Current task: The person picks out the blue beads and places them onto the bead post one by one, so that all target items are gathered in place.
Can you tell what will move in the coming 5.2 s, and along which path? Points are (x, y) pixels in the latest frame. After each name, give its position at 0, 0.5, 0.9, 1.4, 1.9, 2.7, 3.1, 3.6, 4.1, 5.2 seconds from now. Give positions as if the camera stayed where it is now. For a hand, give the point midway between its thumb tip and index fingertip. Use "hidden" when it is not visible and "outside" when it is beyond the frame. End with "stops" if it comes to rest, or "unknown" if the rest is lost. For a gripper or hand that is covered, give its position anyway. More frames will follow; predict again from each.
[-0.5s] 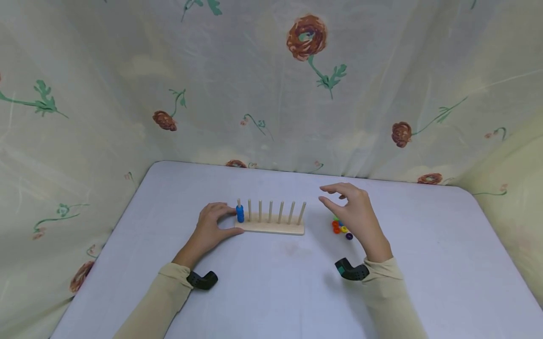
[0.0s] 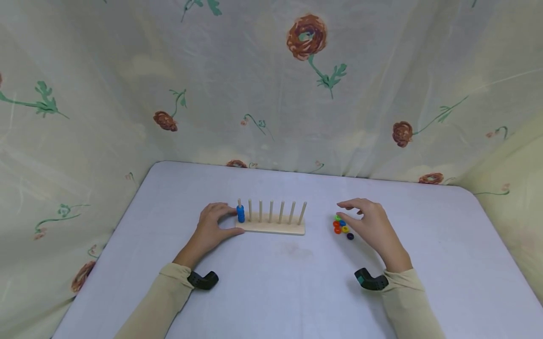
right hand: (339, 207) (346, 215) (344, 219) (343, 219) (344, 219) (344, 219) (345, 219) (346, 214) (344, 211) (340, 211)

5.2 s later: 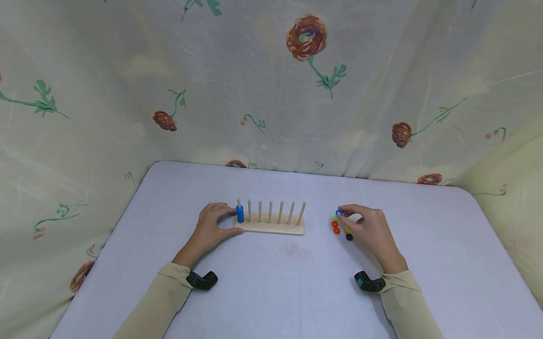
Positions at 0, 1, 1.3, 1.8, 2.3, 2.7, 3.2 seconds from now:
blue bead: (339, 212) (317, 200) (300, 196) (270, 196) (247, 197) (239, 200) (240, 205)
right hand: (339, 211) (318, 199) (303, 196) (274, 196) (253, 195) (245, 198) unknown

